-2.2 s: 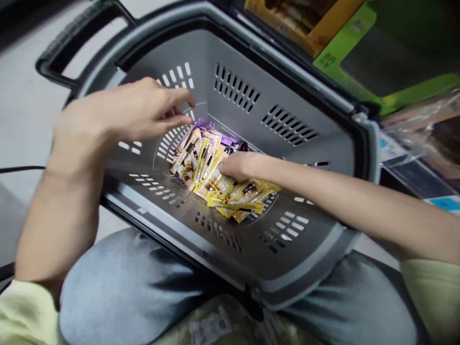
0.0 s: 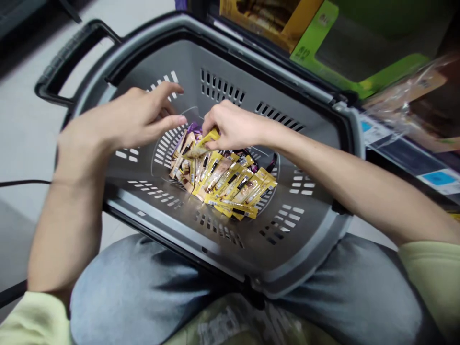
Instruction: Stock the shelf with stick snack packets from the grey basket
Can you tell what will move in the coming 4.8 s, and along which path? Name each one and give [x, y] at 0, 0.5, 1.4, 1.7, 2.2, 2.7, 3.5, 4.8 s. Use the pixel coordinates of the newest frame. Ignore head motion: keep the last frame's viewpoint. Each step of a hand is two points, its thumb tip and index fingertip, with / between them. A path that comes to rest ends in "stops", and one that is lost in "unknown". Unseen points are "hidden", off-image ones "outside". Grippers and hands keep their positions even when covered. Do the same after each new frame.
yellow stick snack packet: [205, 145] [200, 92] [199, 91] [213, 63] [223, 66] [220, 68] [231, 74] [226, 73]
yellow stick snack packet: [202, 144] [188, 102] [140, 78] [143, 76] [153, 69] [150, 72] [167, 88] [156, 83]
left hand: [190, 126]/[184, 94] [192, 135]/[183, 116] [175, 83]/[158, 77] [176, 99]/[155, 76] [176, 95]/[159, 68] [173, 94]/[156, 68] [181, 108]/[173, 77] [180, 102]/[175, 81]
right hand: [210, 148]/[209, 143] [189, 88]/[198, 69] [219, 59]/[216, 63] [238, 37]/[232, 44] [199, 65]/[203, 69] [198, 64]/[201, 72] [183, 82]/[187, 88] [191, 65]/[196, 81]

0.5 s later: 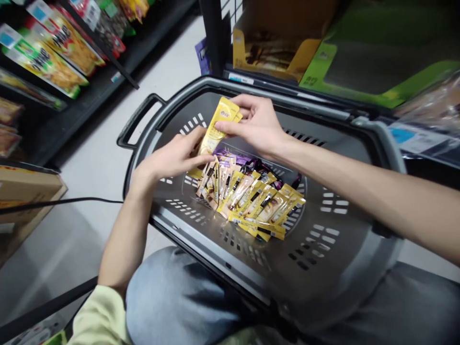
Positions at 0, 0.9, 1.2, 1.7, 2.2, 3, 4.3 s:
yellow stick snack packet: [221, 127] [221, 126] [230, 105] [239, 107] [236, 108] [245, 111] [241, 112]
yellow stick snack packet: [212, 136] [179, 126] [181, 123] [188, 118] [186, 121] [197, 128] [190, 128]
left hand: [216, 160]/[208, 146] [203, 125]/[191, 122] [203, 135]/[189, 121] [203, 132]/[191, 116] [201, 132]/[189, 117] [207, 140]/[201, 120] [206, 138]/[203, 123]
right hand: [213, 127]/[219, 112] [235, 102]/[233, 105] [249, 84]/[245, 88] [220, 112]/[223, 112] [219, 111]/[221, 114] [208, 126]/[211, 128] [214, 113]/[218, 121]

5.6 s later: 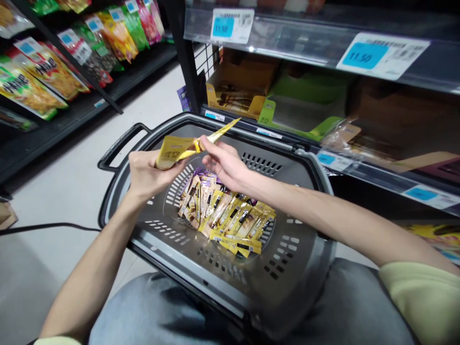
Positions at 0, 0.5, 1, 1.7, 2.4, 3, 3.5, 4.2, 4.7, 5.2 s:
yellow stick snack packet: [209, 140] [209, 138] [206, 143] [208, 143] [186, 145] [198, 127] hidden hidden hidden hidden
yellow stick snack packet: [171, 154] [168, 155] [182, 175] [180, 178] [172, 169] [181, 168] [182, 166] [180, 168] [181, 168] [183, 163]
left hand: [189, 161]/[186, 157] [185, 155]/[182, 157] [178, 165]/[191, 152] [178, 164]/[191, 155] [180, 164]/[180, 145] [171, 158]/[179, 142] [172, 161]/[179, 153] [165, 162]/[176, 155] [166, 163]/[176, 156] [170, 163]/[180, 159]
right hand: [201, 136]/[200, 144] [204, 130]/[202, 137] [209, 122]/[202, 137] [193, 142]/[194, 150] [191, 156]/[192, 147] [202, 122]/[191, 120] [232, 87]/[229, 80] [243, 101]/[239, 99] [242, 92]/[239, 88] [238, 105]/[239, 103]

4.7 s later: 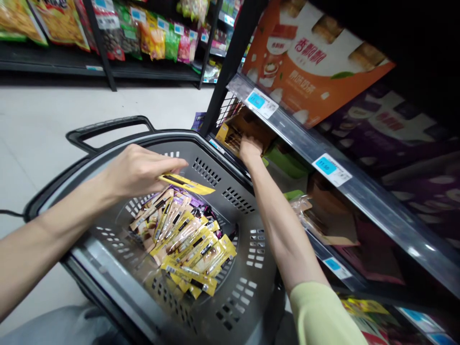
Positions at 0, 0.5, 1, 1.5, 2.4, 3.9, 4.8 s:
yellow stick snack packet: [184, 183] [183, 178] [192, 180] [205, 172] [204, 175] [194, 192] [192, 194]
left hand: [171, 172]/[185, 170] [172, 173]/[181, 171] [181, 189]/[189, 173] [185, 190]/[191, 172] [179, 191]/[189, 172] [186, 199]/[188, 189] [189, 206]/[178, 195]
right hand: [245, 142]/[244, 137] [239, 149]/[239, 147] [201, 181]/[196, 183] [218, 169]/[221, 168] [221, 174]/[224, 167] [201, 198]/[196, 192] [201, 203]/[194, 195]

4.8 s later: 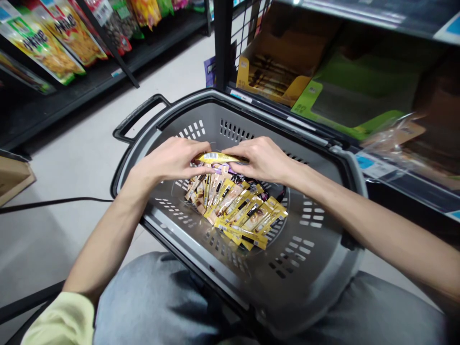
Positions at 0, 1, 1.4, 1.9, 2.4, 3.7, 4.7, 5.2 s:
yellow stick snack packet: [218, 158] [234, 175] [243, 181] [239, 184] [247, 183] [229, 113] hidden hidden
left hand: [216, 170]/[205, 162] [219, 167]/[210, 166] [223, 170]/[209, 171] [220, 168]/[206, 172] [218, 170]/[203, 171] [204, 148]/[207, 142] unknown
right hand: [229, 165]/[221, 159] [222, 175]/[220, 178] [219, 181]/[220, 180] [222, 186]/[221, 188] [222, 182]/[223, 181] [234, 109]/[221, 103] [277, 69]/[279, 52] [269, 86]/[271, 87]

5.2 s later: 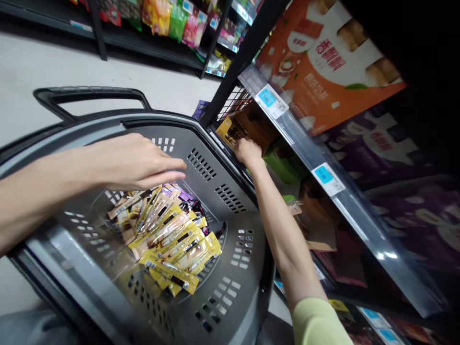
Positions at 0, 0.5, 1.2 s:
right hand: [238, 146]/[238, 147] [241, 144]/[240, 143] [223, 156]/[227, 156]

